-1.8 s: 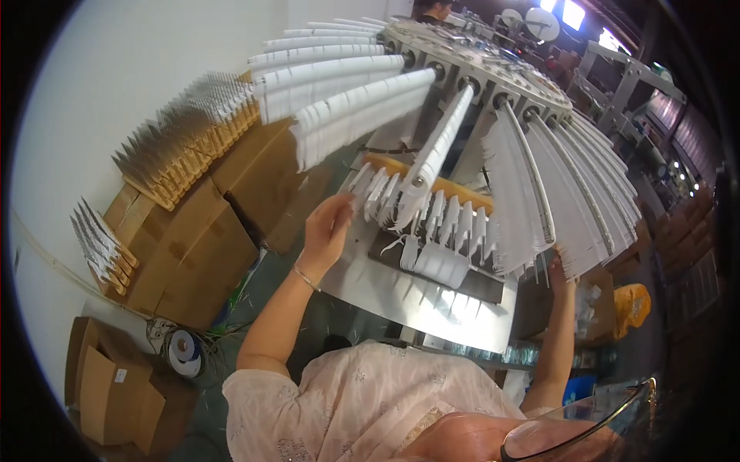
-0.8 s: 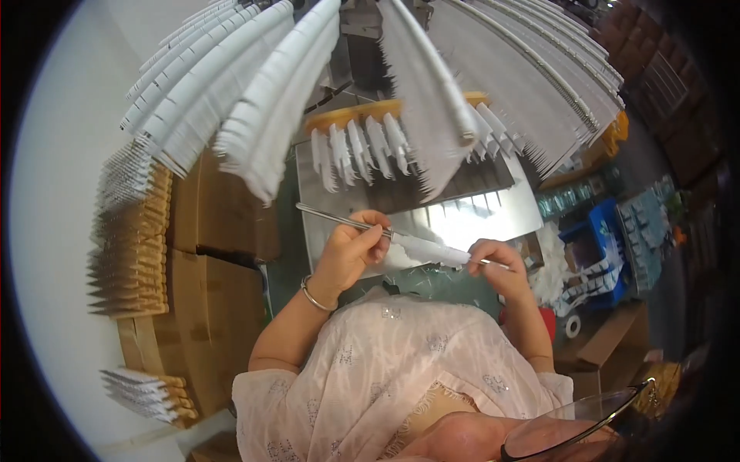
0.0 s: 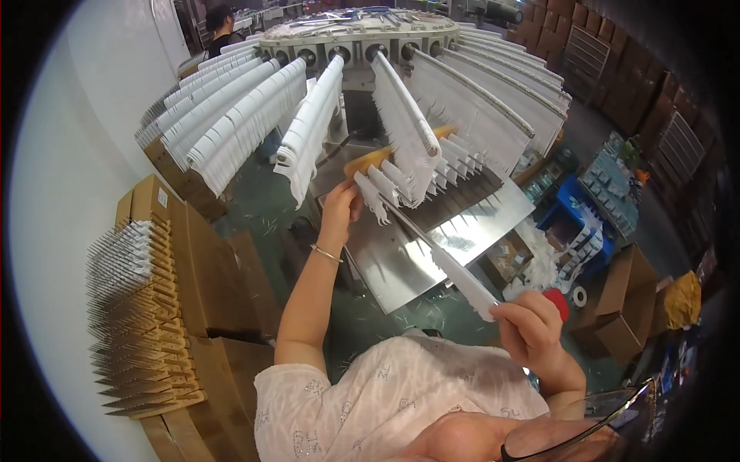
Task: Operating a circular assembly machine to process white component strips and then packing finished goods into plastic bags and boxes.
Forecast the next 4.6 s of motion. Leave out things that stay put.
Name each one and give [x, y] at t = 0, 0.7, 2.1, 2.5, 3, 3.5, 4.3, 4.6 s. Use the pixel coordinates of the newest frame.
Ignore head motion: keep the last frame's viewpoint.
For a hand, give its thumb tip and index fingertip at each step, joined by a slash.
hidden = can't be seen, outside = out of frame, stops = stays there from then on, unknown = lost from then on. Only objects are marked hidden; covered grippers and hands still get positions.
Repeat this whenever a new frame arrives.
metal rod with white strips: [447, 262] [450, 257] [499, 275] [544, 225] [562, 138] [579, 151] [587, 137] [579, 135]
left hand: [354, 187]/[363, 183] [372, 213]/[370, 190] [429, 257]/[430, 249] [484, 244]/[480, 257] [566, 182]/[567, 185] [546, 129]/[550, 119] [558, 127]/[556, 119] [555, 126]/[554, 123]
right hand: [506, 317]/[500, 308] [518, 318]/[516, 315] [567, 286]/[564, 280] [585, 192]/[583, 186] [566, 191]/[567, 184] [603, 170]/[600, 170] [608, 134]/[605, 139] [598, 126]/[596, 129]

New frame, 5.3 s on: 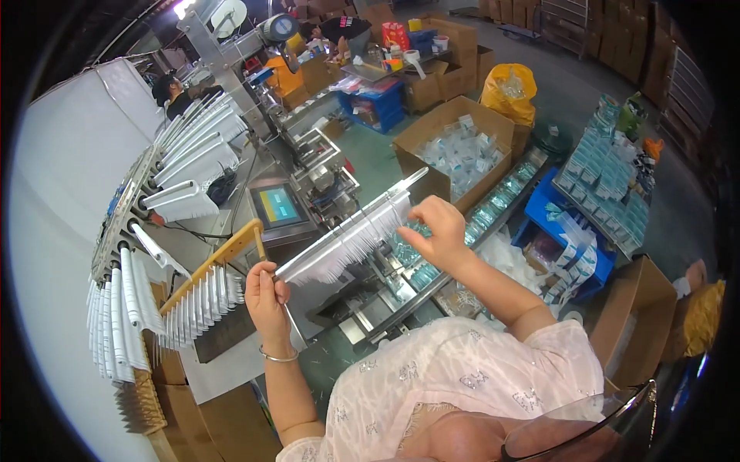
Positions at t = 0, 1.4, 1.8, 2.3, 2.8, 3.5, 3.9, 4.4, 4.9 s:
metal rod with white strips: [349, 232] [342, 269] [267, 378] [234, 327] [228, 331] [228, 331] hidden hidden hidden
left hand: [261, 272]/[272, 266] [268, 299]/[269, 295] [234, 406]/[229, 400] [204, 344]/[201, 342] [261, 375]/[252, 370] [382, 362]/[381, 353] [453, 310]/[445, 307] [496, 311]/[485, 311] [506, 322]/[495, 321]
right hand: [405, 230]/[418, 223] [411, 223]/[414, 216] [304, 334]/[299, 329] [256, 295]/[254, 285] [428, 358]/[433, 351] [460, 315]/[466, 315] [506, 249]/[508, 248] [528, 182]/[529, 181] [524, 178]/[529, 167]

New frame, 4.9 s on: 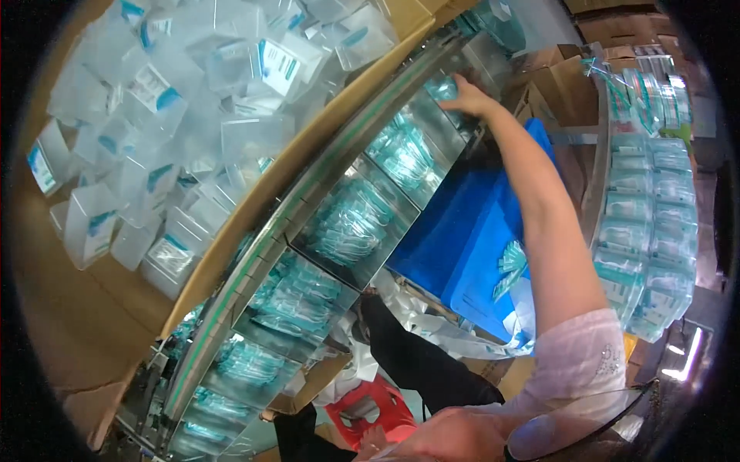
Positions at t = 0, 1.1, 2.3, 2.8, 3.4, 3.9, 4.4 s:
red plastic stool: [370, 413] [363, 397] hidden [353, 398] stops
clear plastic box with hinged lid: hidden hidden [342, 414] [366, 461] outside outside outside
bundle of teal wrapped floss picks: [442, 88] hidden [439, 261] outside outside outside outside
left hand: [371, 404]/[350, 394] [374, 389]/[365, 380] [349, 424]/[335, 413] outside/[345, 458] outside outside outside
right hand: [436, 105]/[450, 73] [454, 74]/[456, 59] [441, 278]/[431, 243] outside outside outside outside

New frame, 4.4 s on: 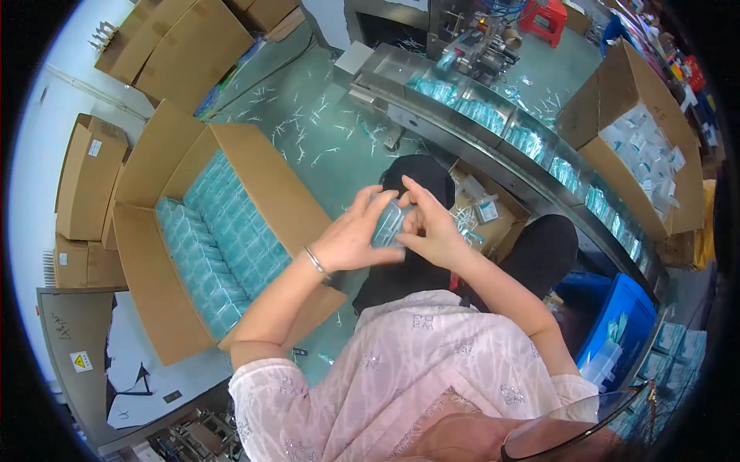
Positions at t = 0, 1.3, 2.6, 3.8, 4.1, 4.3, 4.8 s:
clear plastic box with hinged lid: [487, 210] [487, 210] [454, 239] [492, 188] [431, 169] [408, 177] [404, 206]
bundle of teal wrapped floss picks: hidden hidden [624, 244] [492, 202] [436, 182] [401, 195] [402, 209]
left hand: [391, 244]/[392, 197] [268, 186]/[266, 165] [454, 227]/[461, 221] [482, 220]/[490, 180] [429, 208]/[418, 159] [410, 217]/[382, 150] [399, 223]/[400, 182]
right hand: [405, 236]/[408, 180] [584, 221]/[594, 205] [626, 233]/[629, 240] [476, 223]/[510, 180] [424, 235]/[419, 191] [416, 222]/[407, 179] [413, 213]/[420, 164]

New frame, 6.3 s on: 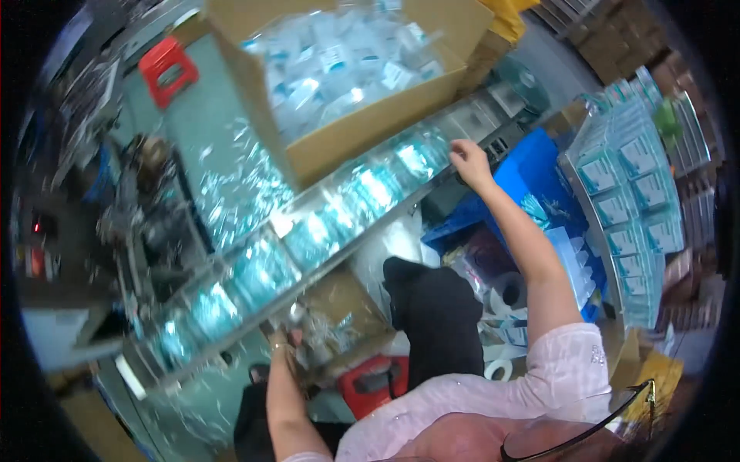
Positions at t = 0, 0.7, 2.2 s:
clear plastic box with hinged lid: [289, 320] [314, 338] outside
bundle of teal wrapped floss picks: [421, 155] [401, 156] outside
left hand: [279, 323]/[285, 327] [307, 333]/[298, 336] outside
right hand: [450, 158]/[452, 148] [388, 159]/[407, 145] outside

